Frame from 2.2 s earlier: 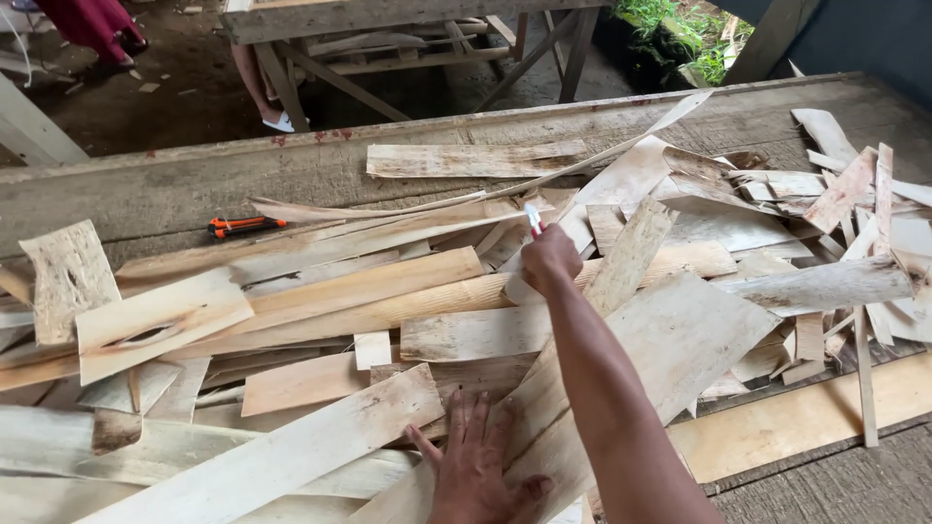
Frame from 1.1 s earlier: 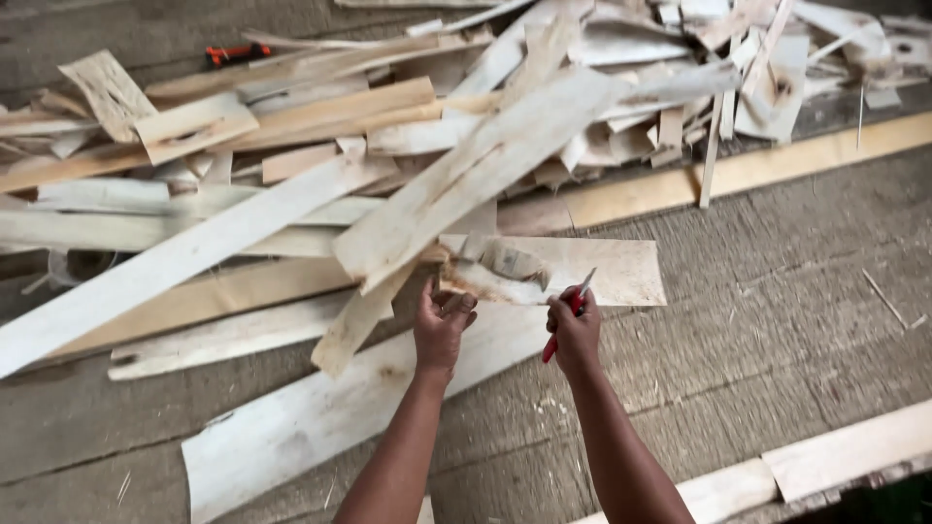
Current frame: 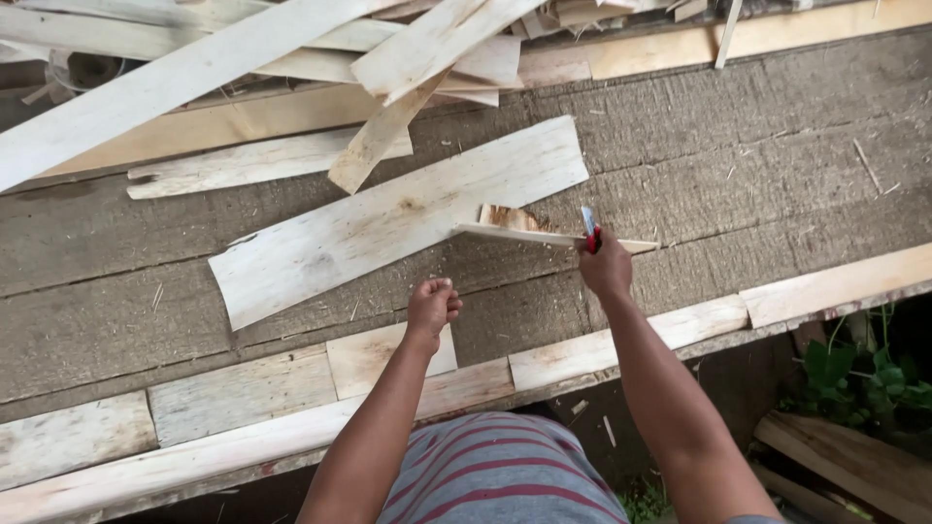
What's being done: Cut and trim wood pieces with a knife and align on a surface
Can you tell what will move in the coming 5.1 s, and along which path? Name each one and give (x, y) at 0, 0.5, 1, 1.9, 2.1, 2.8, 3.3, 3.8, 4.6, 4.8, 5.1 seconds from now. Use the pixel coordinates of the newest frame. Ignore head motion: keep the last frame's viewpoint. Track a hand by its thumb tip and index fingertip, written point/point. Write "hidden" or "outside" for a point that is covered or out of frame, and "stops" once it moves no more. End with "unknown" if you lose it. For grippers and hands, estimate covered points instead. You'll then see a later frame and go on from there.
red utility knife: (591, 236) (594, 301) (643, 324) (640, 275) (640, 272) (641, 256) (611, 240) (615, 241) (631, 259) (616, 241) (612, 238)
short pale veneer piece: (553, 237) (599, 221) (599, 263) (560, 268) (557, 269) (558, 269) (561, 267) stops
left hand: (447, 281)/(449, 284) (504, 276)/(500, 270) (599, 311)/(585, 259) (582, 295)/(571, 265) (611, 272)/(601, 240) (603, 278)/(593, 236) (594, 274)/(596, 234) (601, 274)/(601, 232) (609, 275)/(596, 233) (604, 273)/(596, 235) (594, 273)/(598, 235)
right hand: (579, 243)/(585, 242) (601, 259)/(604, 268) (634, 295)/(637, 295) (616, 265)/(625, 272) (617, 261)/(627, 268) (630, 265)/(640, 268) (607, 253)/(614, 257) (612, 261)/(616, 258) (631, 275)/(636, 277) (616, 257)/(620, 257) (612, 254)/(616, 255)

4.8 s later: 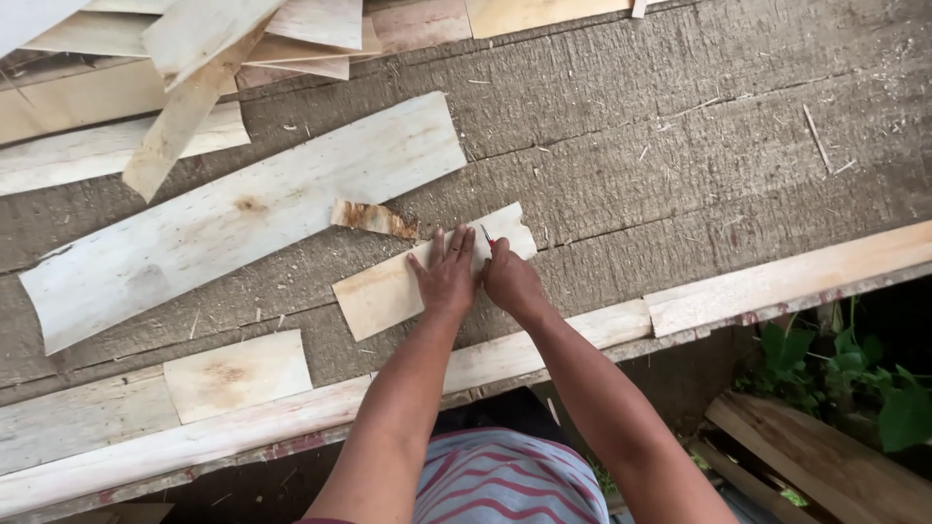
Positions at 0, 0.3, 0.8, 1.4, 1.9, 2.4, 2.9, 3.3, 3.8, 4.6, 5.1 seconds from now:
red utility knife: (489, 242) (486, 238) (485, 236) (489, 247) (505, 283) (496, 249) (480, 232) (475, 228) (483, 238) (509, 289) (493, 241)
right hand: (488, 261)/(496, 260) (484, 257)/(493, 257) (483, 254)/(490, 251) (491, 270)/(495, 268) (510, 305)/(512, 305) (496, 269)/(504, 268) (481, 255)/(491, 252) (480, 250)/(484, 246) (485, 268)/(491, 257) (517, 311)/(517, 311) (495, 262)/(504, 261)

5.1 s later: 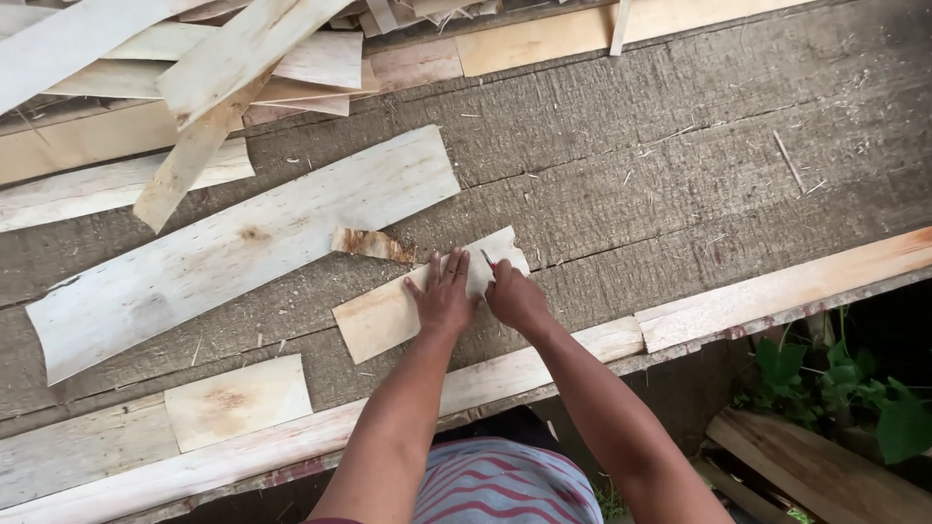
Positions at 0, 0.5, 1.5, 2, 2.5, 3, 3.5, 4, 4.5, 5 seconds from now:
red utility knife: (488, 262) (479, 257) (488, 278) (503, 308) (543, 308) (523, 264) (520, 260) (508, 259) (464, 272) (551, 258)
short pale veneer piece: (428, 295) (428, 294) (428, 295) (429, 298) (429, 299) (422, 299) (415, 301) (408, 306) stops
small square veneer offcut: hidden hidden hidden hidden hidden hidden (497, 267) (489, 264) (460, 268) (502, 267)
left hand: (480, 297)/(464, 255) (476, 297)/(464, 256) (476, 299)/(464, 256) (479, 300)/(465, 257) (473, 320)/(469, 267) (470, 315)/(475, 276) (469, 315)/(475, 277) (468, 314)/(474, 274) (465, 313)/(470, 284) (467, 315)/(472, 274)
right hand: (490, 283)/(498, 282) (478, 278)/(487, 275) (490, 299)/(495, 294) (508, 331)/(508, 328) (530, 310)/(541, 310) (508, 265)/(520, 263) (502, 263)/(515, 261) (495, 263)/(507, 265) (454, 291)/(471, 287) (529, 261)/(545, 259)

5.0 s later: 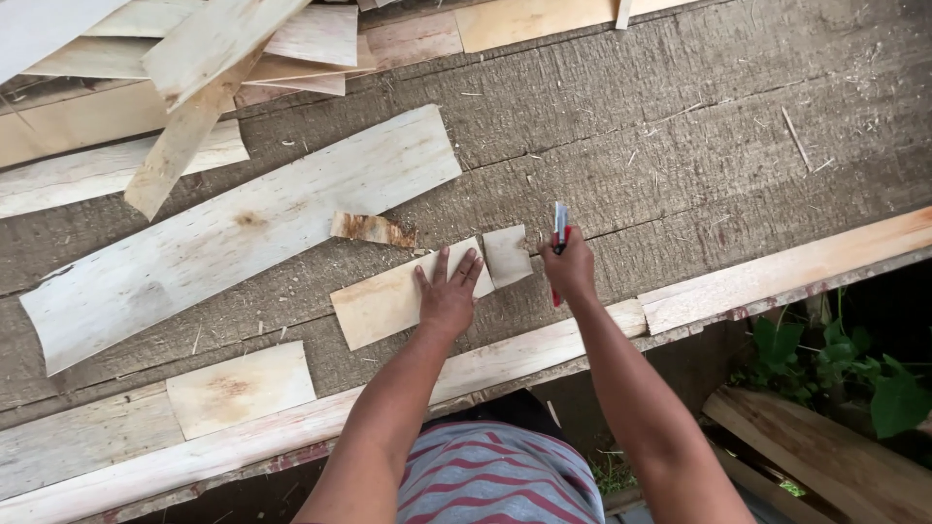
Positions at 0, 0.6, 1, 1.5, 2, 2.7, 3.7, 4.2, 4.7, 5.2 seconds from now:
red utility knife: (558, 245) (495, 276) (496, 277) (530, 312) (544, 280) outside (509, 294) (514, 311) (500, 330) (502, 330)
short pale veneer piece: (411, 294) (411, 292) (410, 294) (411, 295) (416, 301) (427, 269) (407, 301) (406, 317) (391, 350) (395, 353)
small square veneer offcut: (507, 255) (507, 255) (507, 255) (507, 255) (507, 257) outside hidden hidden hidden hidden
left hand: (473, 303)/(478, 262) (474, 303)/(478, 261) (475, 301)/(478, 260) (473, 301)/(477, 261) (501, 303)/(495, 266) (424, 152)/(398, 109) (300, 311)/(321, 304) (302, 300)/(332, 304) (285, 330)/(323, 339) (288, 329)/(324, 339)
right hand: (535, 248)/(551, 246) (488, 294)/(500, 296) (497, 301)/(501, 302) (514, 323)/(524, 317) (525, 269)/(536, 267) outside (490, 294)/(498, 281) (491, 309)/(504, 298) (479, 334)/(490, 320) (479, 332)/(492, 319)

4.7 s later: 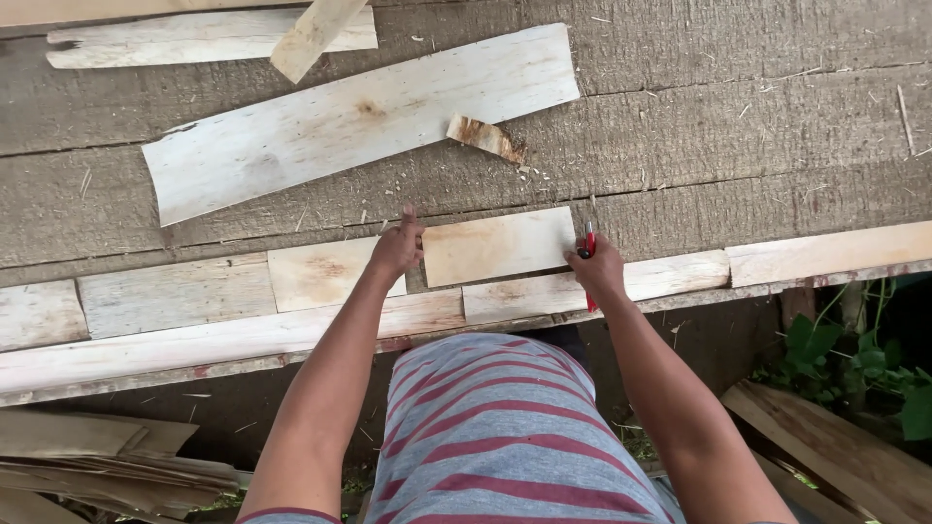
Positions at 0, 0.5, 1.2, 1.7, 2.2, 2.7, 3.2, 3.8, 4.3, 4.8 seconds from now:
red utility knife: (588, 255) (587, 257) (576, 259) (571, 260) (573, 262) (576, 263) (575, 262) (576, 260) (579, 232) (516, 151)
short pale veneer piece: (498, 246) (498, 251) (485, 253) (480, 254) (479, 255) (479, 256) (478, 256) (477, 255) (492, 242) (492, 242)
left hand: (406, 205)/(424, 231) (409, 204)/(424, 232) (406, 203)/(401, 244) (405, 206)/(410, 244) (410, 245)/(407, 236) (409, 240)/(408, 237) (406, 240)/(406, 237) (429, 242)/(418, 228) (449, 213)/(441, 203) (484, 138)/(474, 123)
right hand: (568, 256)/(578, 245) (566, 255)/(577, 246) (554, 258)/(564, 250) (548, 261)/(559, 251) (549, 260)/(559, 251) (554, 262)/(561, 253) (555, 258)/(563, 251) (552, 255)/(563, 252) (558, 222)/(568, 218) (501, 158)/(509, 126)

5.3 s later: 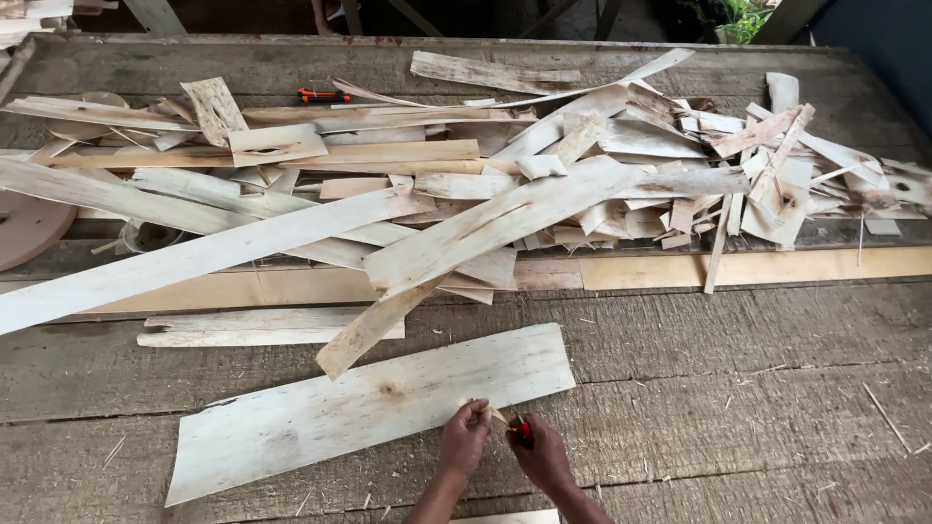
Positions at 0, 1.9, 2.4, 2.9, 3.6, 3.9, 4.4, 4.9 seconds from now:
red utility knife: (523, 432) (553, 152) (568, 136) (612, 147) (565, 290) (536, 374) (597, 508) outside
long pale veneer strip: (556, 125) (573, 110) (584, 110) (600, 104) (584, 174) (570, 247) (671, 322) (736, 445)
right hand: (511, 435)/(514, 431) (516, 152)/(507, 144) (537, 139)/(532, 129) (571, 144)/(575, 146) (539, 275)/(541, 279) (537, 375)/(542, 374) (614, 454)/(615, 435) (620, 510)/(635, 509)

